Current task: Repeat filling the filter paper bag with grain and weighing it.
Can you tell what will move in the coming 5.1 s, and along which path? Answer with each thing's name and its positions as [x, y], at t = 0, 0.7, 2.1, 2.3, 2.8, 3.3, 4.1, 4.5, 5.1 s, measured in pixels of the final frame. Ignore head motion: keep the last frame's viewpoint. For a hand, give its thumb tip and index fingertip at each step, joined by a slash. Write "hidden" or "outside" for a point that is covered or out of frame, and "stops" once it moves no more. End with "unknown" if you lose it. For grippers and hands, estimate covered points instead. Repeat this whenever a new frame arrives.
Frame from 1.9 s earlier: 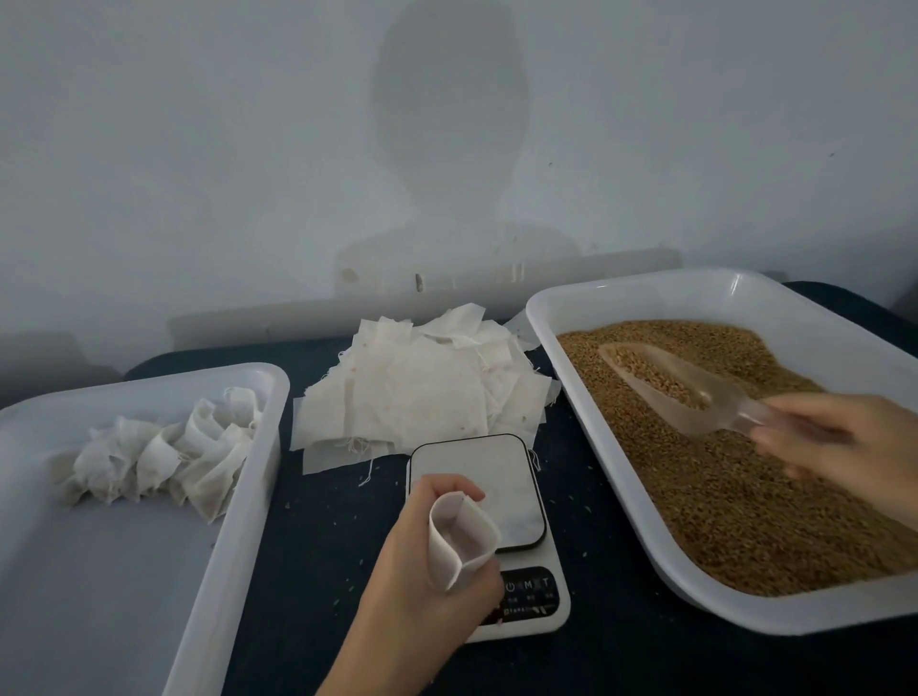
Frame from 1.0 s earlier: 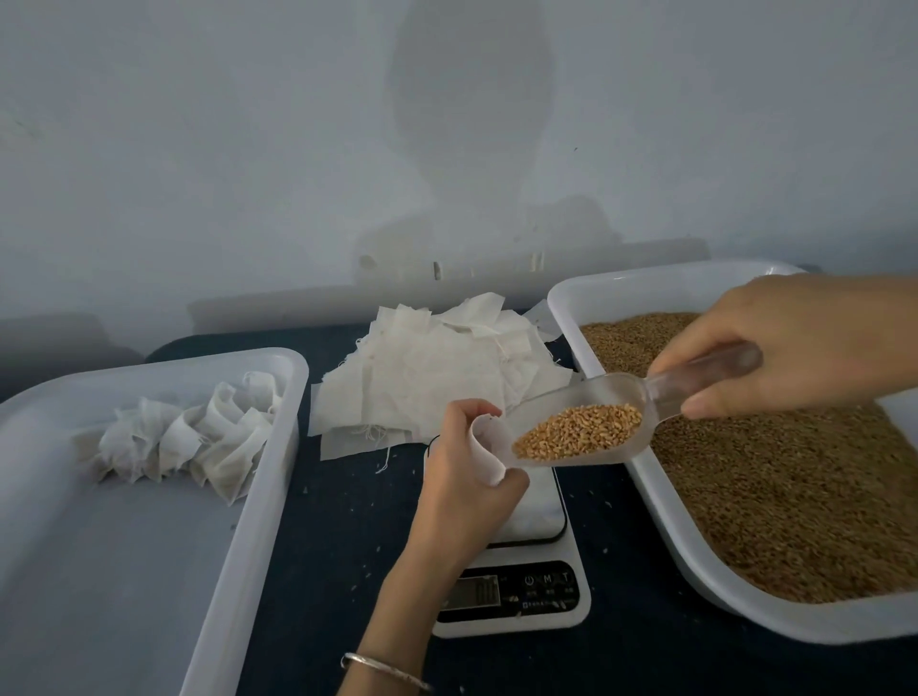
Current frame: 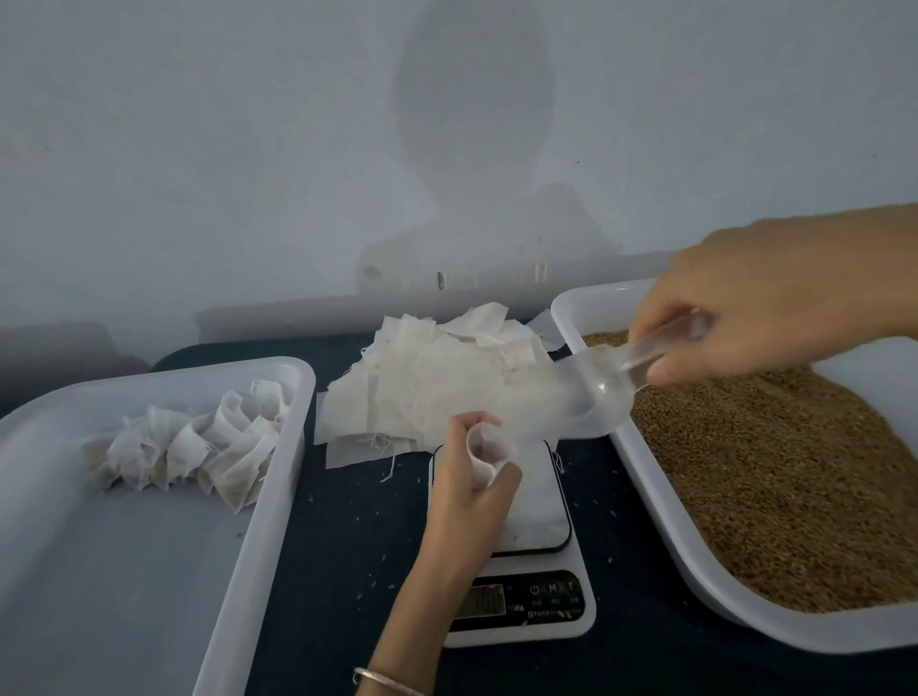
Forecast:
clear plastic scoop: [595, 389] [677, 377] [702, 405] [690, 412] stops
white filter paper bag: [488, 455] [485, 487] [554, 507] [554, 507] [554, 507] [554, 507] [455, 463] [475, 480] [483, 476]
left hand: [515, 464]/[507, 430] [480, 463]/[426, 382] [276, 439]/[309, 424] [284, 438]/[316, 427] [302, 436]/[332, 432] [604, 505]/[592, 431] [439, 415]/[443, 408] [460, 439]/[468, 436] [477, 439]/[487, 436]
right hand: [691, 384]/[667, 388] [701, 408]/[713, 420] [738, 452]/[721, 392] [729, 456]/[705, 389] [712, 433]/[707, 416] [713, 438]/[705, 413] [716, 441]/[709, 416] [713, 443]/[711, 413] [717, 436]/[709, 421]

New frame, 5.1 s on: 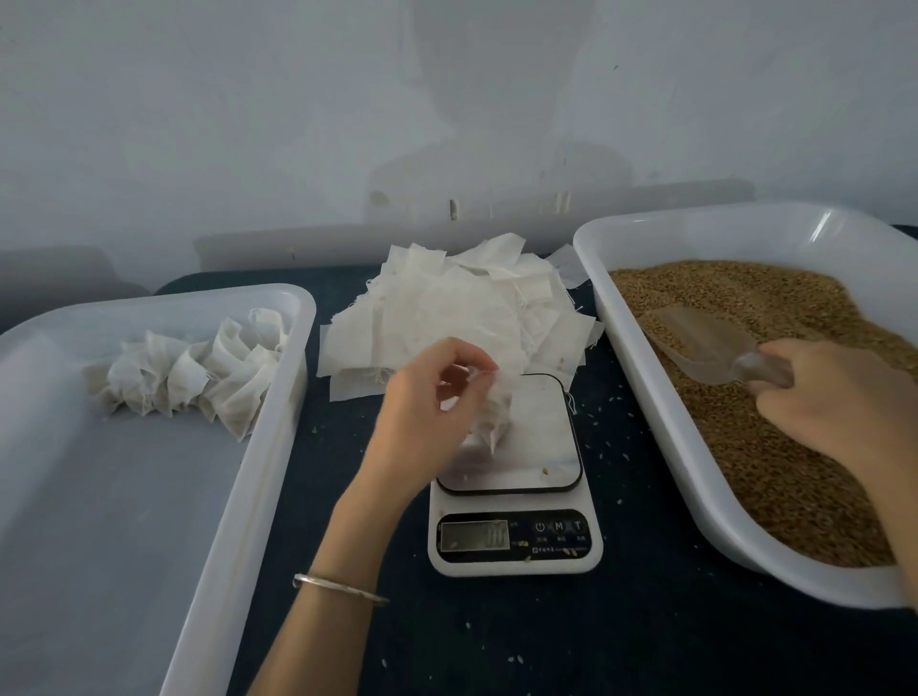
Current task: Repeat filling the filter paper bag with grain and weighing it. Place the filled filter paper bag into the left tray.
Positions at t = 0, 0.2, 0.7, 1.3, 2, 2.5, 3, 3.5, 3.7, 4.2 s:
clear plastic scoop: [717, 350] [718, 351] [702, 365] [671, 351] [705, 365] stops
white filter paper bag: [492, 412] [529, 410] [539, 407] [539, 407] [539, 407] [581, 401] [474, 371] [220, 376] [200, 374] [206, 392]
left hand: [487, 374]/[499, 371] [526, 400]/[532, 398] [420, 331]/[436, 331] [338, 364]/[364, 381] [521, 330]/[556, 325] [612, 379]/[593, 385] [447, 310]/[437, 329] [212, 357]/[218, 371] [253, 379]/[251, 389] [345, 229]/[331, 202]
right hand: [749, 381]/[742, 364] [748, 380]/[741, 367] [704, 384]/[728, 354] [662, 348]/[661, 315] [708, 416]/[743, 402] [720, 409]/[742, 412] [621, 331]/[631, 299] [448, 342]/[470, 309] [448, 352]/[459, 309] [481, 235]/[493, 261]

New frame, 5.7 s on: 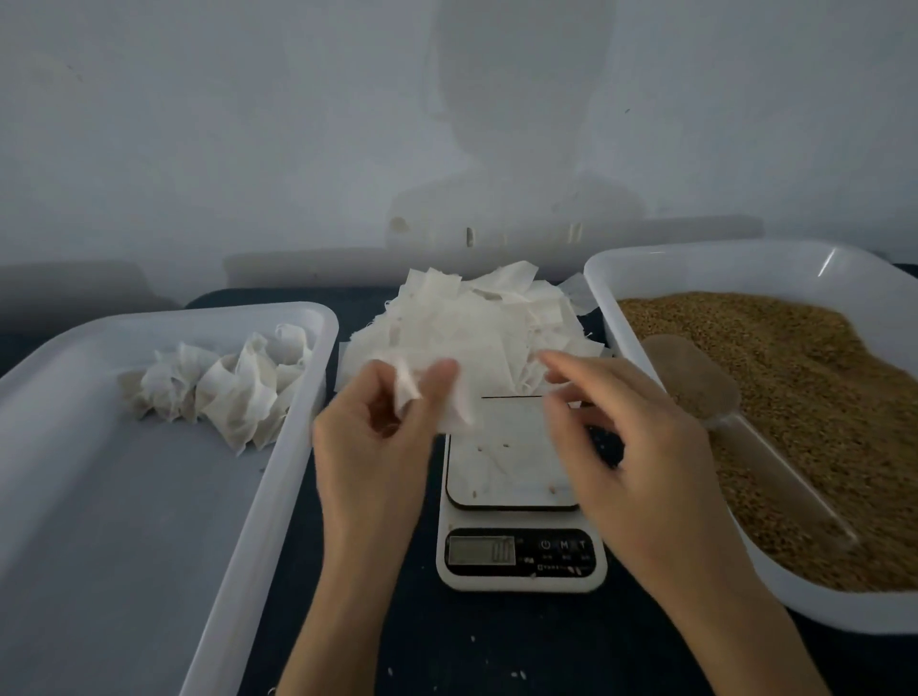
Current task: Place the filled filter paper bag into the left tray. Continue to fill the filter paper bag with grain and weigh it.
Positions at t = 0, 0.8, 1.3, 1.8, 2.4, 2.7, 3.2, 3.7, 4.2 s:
clear plastic scoop: [709, 399] [709, 399] [709, 399] [709, 399] [709, 399] [709, 399] [709, 399] [784, 383] [741, 414]
white filter paper bag: [433, 395] [488, 479] [501, 450] [512, 459] [493, 466] [400, 428] [500, 392] [595, 399] [600, 417]
left hand: [449, 365]/[423, 419] [512, 485]/[502, 491] [508, 470]/[496, 489] [492, 481]/[497, 495] [498, 479]/[494, 452] [436, 440]/[410, 404] [525, 407]/[506, 368] [629, 414]/[602, 382] [620, 436]/[612, 410]
right hand: [546, 395]/[537, 348] [497, 487]/[481, 443] [523, 494]/[521, 446] [527, 468]/[514, 443] [502, 444]/[489, 442] [457, 441]/[471, 413] [683, 332]/[693, 345] [804, 374]/[854, 400] [751, 404]/[780, 423]

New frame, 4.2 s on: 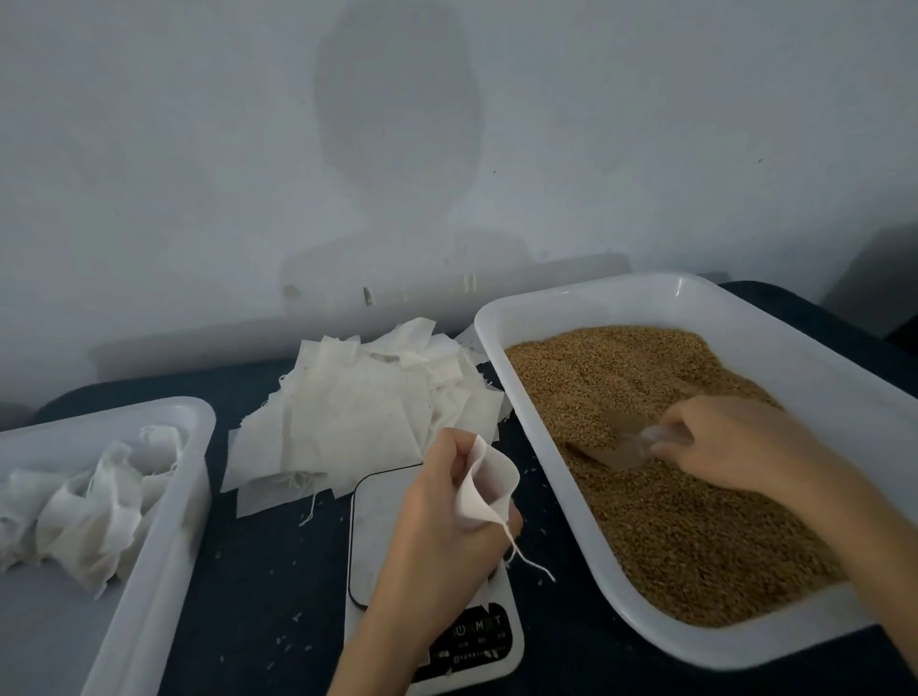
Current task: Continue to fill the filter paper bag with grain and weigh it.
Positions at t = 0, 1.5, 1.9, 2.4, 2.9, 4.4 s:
clear plastic scoop: [628, 445] [572, 445] [544, 442] [515, 444] [514, 450] [571, 388]
white filter paper bag: [488, 487] [448, 487] [440, 491] [438, 494] [420, 489] [454, 498]
left hand: [511, 500]/[495, 480] [479, 499]/[457, 456] [463, 493]/[441, 462] [463, 508]/[438, 462] [460, 487]/[436, 458] [467, 562]/[350, 407]
right hand: [632, 437]/[660, 450] [652, 463]/[589, 443] [580, 455]/[572, 447] [549, 455]/[563, 439] [580, 449]/[554, 447] [593, 422]/[594, 419]

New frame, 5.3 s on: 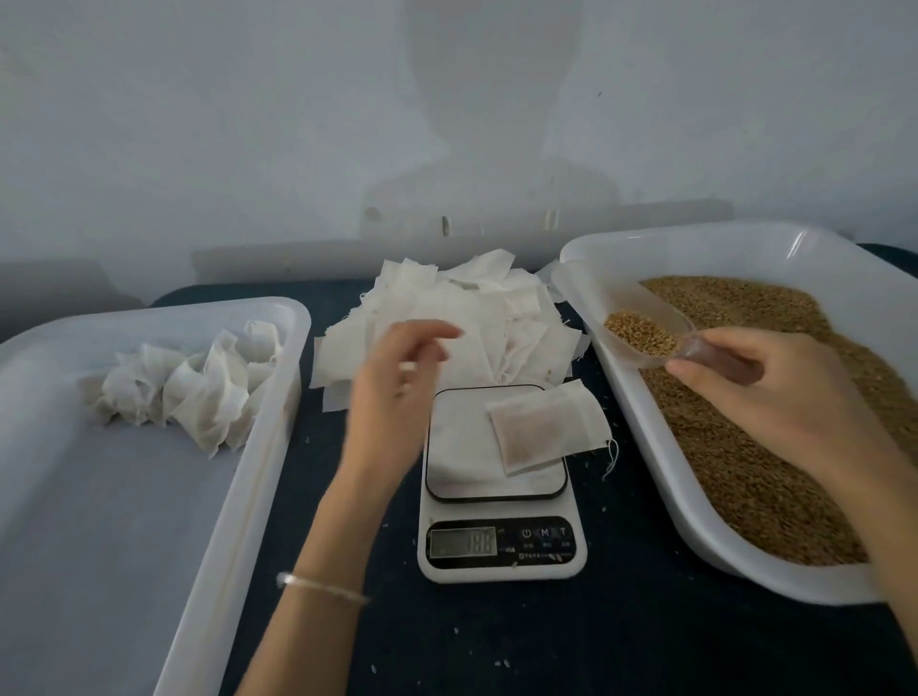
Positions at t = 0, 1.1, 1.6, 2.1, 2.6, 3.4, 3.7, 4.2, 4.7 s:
clear plastic scoop: [648, 330] [635, 350] [619, 345] [615, 342] [619, 375] [688, 337] [687, 343] [684, 351] [683, 353]
white filter paper bag: [546, 426] [501, 423] [507, 428] [508, 430] [505, 430] [511, 420] [534, 419] stops
left hand: [428, 346]/[465, 330] [477, 373]/[502, 363] [487, 378]/[495, 364] [491, 376]/[498, 366] [484, 375]/[489, 366] [489, 352]/[511, 365] [409, 329]/[446, 329] [284, 343]/[315, 347] [276, 361]/[306, 365]
right hand: [664, 367]/[676, 356] [688, 366]/[639, 323] [653, 360]/[646, 345] [636, 343]/[638, 321] [659, 385]/[648, 393] [705, 379]/[706, 371] [706, 383]/[709, 373] [706, 384]/[712, 382] [701, 388]/[721, 397]

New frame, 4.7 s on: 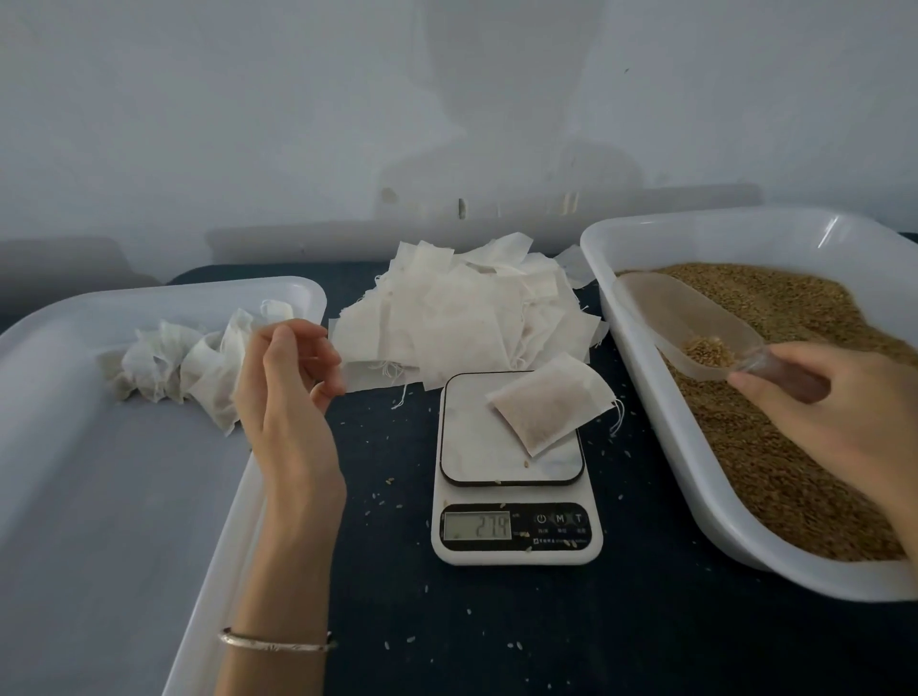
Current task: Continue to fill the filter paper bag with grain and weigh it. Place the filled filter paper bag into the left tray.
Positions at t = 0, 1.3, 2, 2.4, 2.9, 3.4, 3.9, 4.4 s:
clear plastic scoop: [710, 340] [734, 351] [727, 362] [703, 373] [707, 380] stops
white filter paper bag: [551, 405] [551, 405] [562, 384] [486, 280] [158, 355] [211, 373] [201, 395] [201, 395]
white filter paper bag: hidden hidden hidden hidden hidden hidden [482, 333] [541, 243]
left hand: [293, 338]/[325, 342] [504, 342]/[514, 339] [556, 339]/[560, 355] [491, 187]/[480, 234] [167, 324]/[180, 308] [247, 387]/[241, 379] [298, 336]/[246, 264] [502, 215]/[457, 243]
right hand: [727, 377]/[748, 387] [741, 384]/[760, 380] [739, 390]/[753, 387] [712, 392]/[746, 362] [494, 322]/[497, 289] [480, 324]/[486, 308] [470, 326]/[478, 312] [577, 220]/[572, 239]

